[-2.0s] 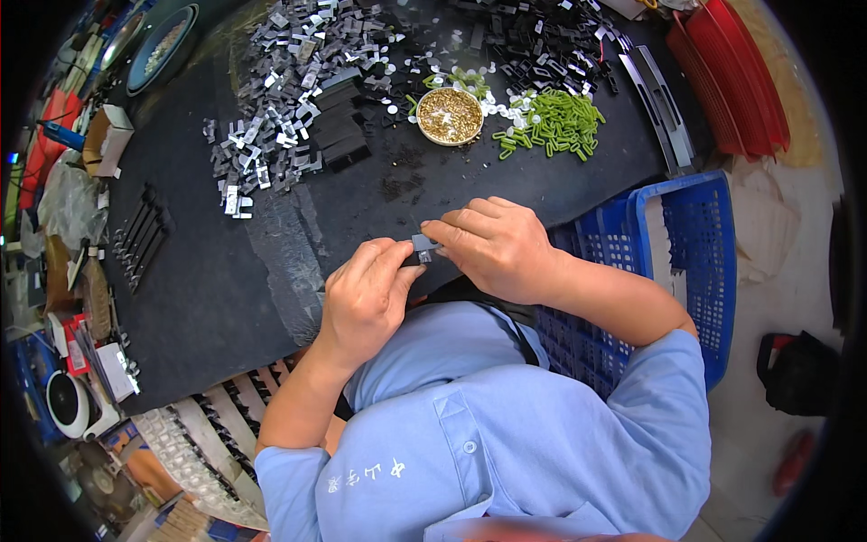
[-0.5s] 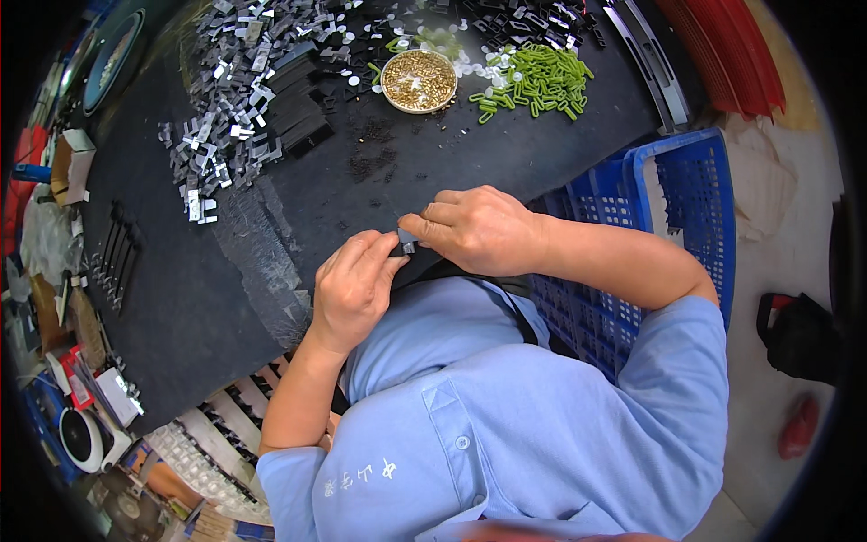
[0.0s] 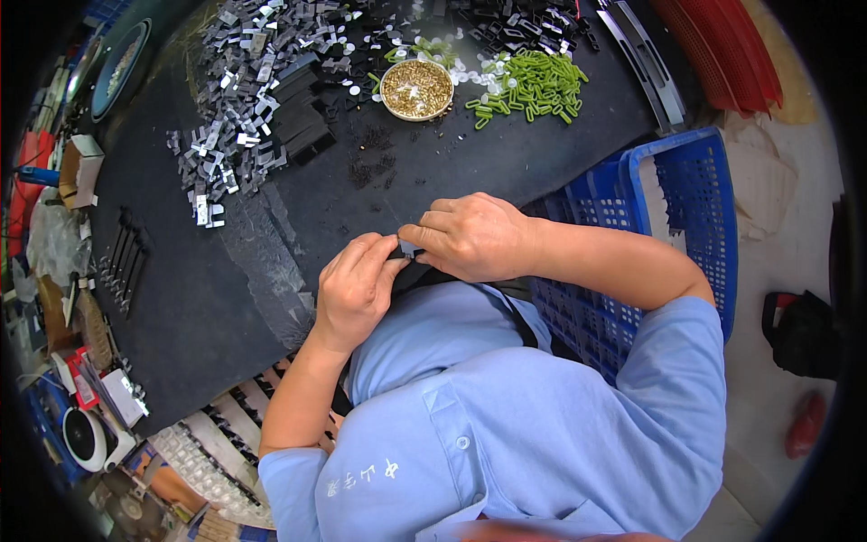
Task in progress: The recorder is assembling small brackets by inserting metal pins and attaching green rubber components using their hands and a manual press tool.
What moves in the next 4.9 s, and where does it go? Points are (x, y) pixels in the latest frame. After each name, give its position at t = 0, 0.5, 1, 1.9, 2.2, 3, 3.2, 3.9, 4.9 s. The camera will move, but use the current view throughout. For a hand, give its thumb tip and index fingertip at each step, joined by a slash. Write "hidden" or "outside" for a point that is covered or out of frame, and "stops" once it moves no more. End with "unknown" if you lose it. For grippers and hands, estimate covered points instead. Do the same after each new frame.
small gray metal bracket: (406, 248) (401, 244) (407, 253) (487, 236) (487, 230) (396, 262) (359, 262) (325, 258) (372, 271)
flat silver strip with a hole: hidden hidden hidden (535, 246) (524, 235) (455, 239) (383, 214) (378, 215) (416, 225)
small black plastic clip: hidden hidden hidden hidden hidden (504, 173) (492, 176) (450, 188) (459, 181)
green rubber loop: hidden hidden hidden (488, 182) (488, 182) (488, 182) (464, 194) hidden hidden
left hand: (396, 257)/(391, 240) (395, 254)/(391, 237) (403, 260)/(402, 242) (483, 251)/(485, 227) (476, 241)/(476, 222) (389, 271)/(389, 252) (344, 263)/(350, 246) (335, 263)/(321, 243) (355, 267)/(368, 249)
right hand: (431, 265)/(408, 237) (423, 250)/(412, 228) (435, 261)/(421, 239) (501, 129)/(497, 121) (522, 67)/(511, 56) (503, 172)/(498, 162) (493, 196)/(484, 185) (465, 195)/(438, 163) (456, 195)/(427, 143)

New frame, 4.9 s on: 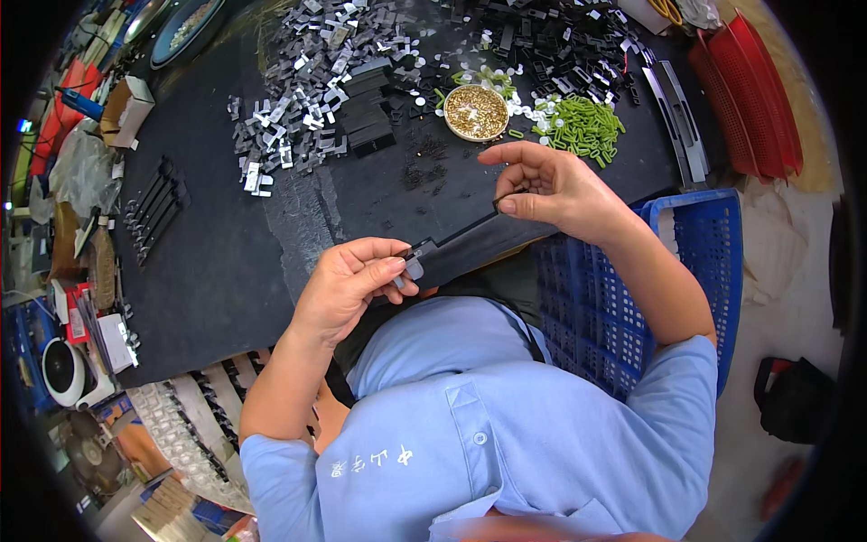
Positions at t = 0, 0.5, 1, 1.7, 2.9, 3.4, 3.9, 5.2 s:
small gray metal bracket: (409, 268) (410, 237) (410, 257) (342, 263) (311, 264) (344, 275) (348, 274) (325, 265)
flat silver strip with a hole: (458, 233) (477, 219) (471, 246) (407, 232) (382, 246) (369, 271) (376, 268) hidden
small black plastic clip: (503, 202) (538, 215) (522, 239) (465, 210) hidden hidden hidden hidden
long gray slotted latch housing: (668, 122) (668, 122) (660, 119) (587, 118) (503, 218) (480, 243) (473, 244) (426, 254)
left hand: (395, 261)/(408, 248) (414, 238)/(415, 220) (415, 264)/(412, 247) (354, 268)/(343, 253) (323, 270)/(315, 253) (353, 283)/(348, 269) (356, 278)/(351, 264) (345, 276)/(344, 253)
right hand: (499, 213)/(480, 163) (528, 231)/(531, 183) (655, 131)/(664, 131) (585, 124)/(578, 114) (516, 236)/(517, 223) (535, 171)/(536, 161) (522, 199)/(520, 190) (501, 263)/(467, 248)

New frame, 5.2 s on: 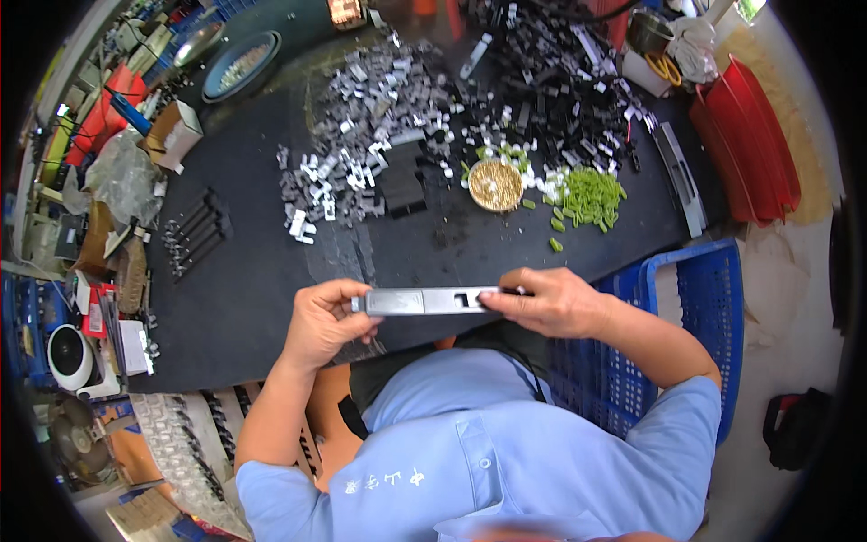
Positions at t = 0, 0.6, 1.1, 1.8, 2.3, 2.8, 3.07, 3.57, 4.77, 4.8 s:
small gray metal bracket: (359, 304) (405, 307) (461, 219) (428, 294) (445, 276) (503, 264) (510, 267) (502, 252) (504, 280) (508, 273)
long gray slotted latch housing: (447, 301) (452, 303) (484, 224) (458, 279) (469, 267) (518, 247) (526, 252) (517, 235) (519, 259) (526, 251)
black rectangular pad: hidden (403, 205) (409, 205) hidden hidden (454, 294) (457, 295) (457, 292) (460, 303) (460, 303)
left hand: (376, 315)/(377, 295) (396, 304)/(399, 284) (408, 213)/(404, 189) (437, 306)/(441, 277) (458, 319)/(462, 287) (457, 313)/(459, 264) (458, 314)/(461, 265) (456, 313)/(462, 265) (457, 316)/(462, 273) (458, 315)/(463, 272)
right hand: (510, 313)/(482, 298) (503, 334)/(500, 313) (519, 272)/(511, 255) (460, 292)/(463, 279) (460, 306)/(462, 290) (466, 298)/(461, 292) (469, 300)/(464, 291) (468, 299)/(463, 296) (469, 308)/(467, 303) (469, 308)/(467, 303)

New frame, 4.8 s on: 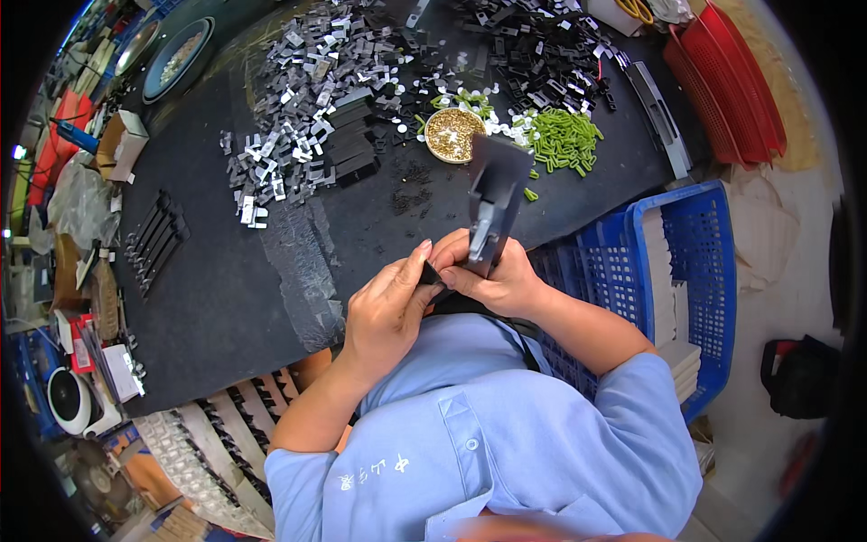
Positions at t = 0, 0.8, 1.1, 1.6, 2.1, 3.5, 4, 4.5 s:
small gray metal bracket: (481, 233) (473, 254) (496, 255) (436, 297) (434, 269) hidden hidden hidden
long gray slotted latch housing: (499, 207) (494, 226) (517, 226) (450, 266) (458, 259) (457, 285) (340, 330) (182, 272)
black rectangular pad: (429, 275) (439, 276) (432, 275) (408, 295) (379, 319) hidden hidden hidden
left hand: (432, 286)/(429, 240) (437, 286)/(439, 242) (436, 288)/(434, 241) (424, 286)/(429, 244) (394, 334)/(392, 287) (407, 311)/(419, 289) (326, 326)/(310, 289) (171, 301)/(162, 289)
right hand: (443, 277)/(439, 271) (447, 277)/(441, 257) (446, 277)/(443, 269) (450, 281)/(442, 262) (503, 282)/(492, 260) (509, 275)/(486, 271) (438, 309)/(449, 288) (402, 307)/(394, 293)

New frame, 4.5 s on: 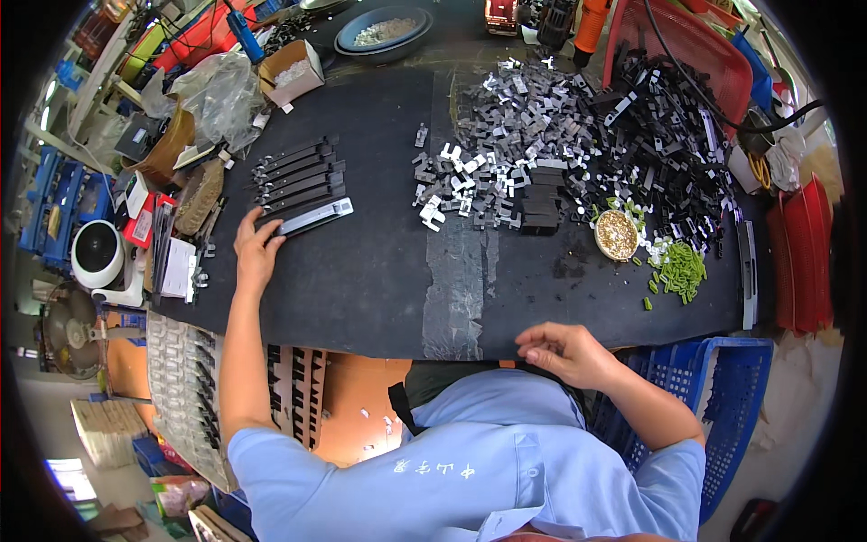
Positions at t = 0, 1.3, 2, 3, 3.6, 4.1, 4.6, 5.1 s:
long gray slotted latch housing: (310, 220) (312, 145) stops
small gray metal bracket: hidden hidden (475, 257) (540, 341) (548, 333) (518, 305) (547, 334) (536, 343)
shiny forked metal bracket: (432, 213) (431, 216) (462, 267) stops
left hand: (280, 238)/(277, 222) (419, 239)/(420, 197) (463, 265)/(460, 234) (532, 357)/(539, 314) (545, 338)/(551, 323) (515, 308)/(518, 302) (544, 338)/(547, 326) (533, 353)/(534, 339)
right hand: (527, 351)/(519, 338) (639, 220)/(636, 214) (625, 241)/(623, 229) (564, 341)/(566, 305) (563, 368)/(559, 334) (583, 320)/(578, 298) (601, 298)/(599, 290) (573, 308)/(575, 306)

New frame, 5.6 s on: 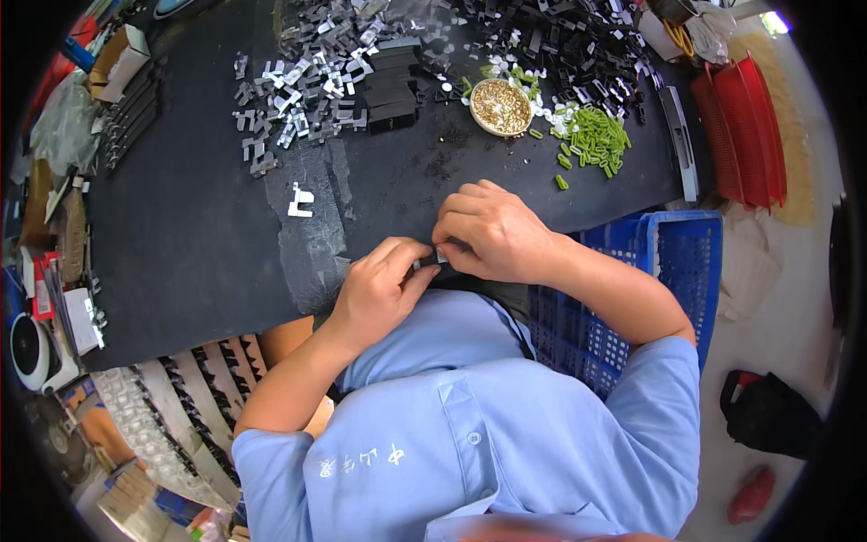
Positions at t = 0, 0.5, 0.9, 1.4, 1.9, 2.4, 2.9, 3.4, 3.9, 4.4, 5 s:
small gray metal bracket: (432, 257) (429, 253) (426, 250) (422, 251) (422, 253) (422, 256) (422, 259) (438, 252) (446, 209) (445, 215) (451, 234)
left hand: (432, 270)/(424, 255) (436, 270)/(425, 270) (429, 261)/(434, 234) (419, 257)/(427, 247) (421, 261)/(424, 250) (423, 258)/(430, 246) (423, 268)/(429, 250) (451, 262)/(447, 245) (431, 213)/(437, 195) (428, 221)/(437, 200) (444, 248)/(434, 207)
right hand: (448, 246)/(450, 239) (455, 266)/(463, 258) (447, 262)/(447, 254) (440, 260)/(445, 253) (445, 269)/(440, 254) (441, 263)/(445, 255) (442, 272)/(443, 249) (505, 125)/(511, 122) (473, 190)/(473, 180) (475, 203)/(475, 194) (484, 236)/(453, 229)

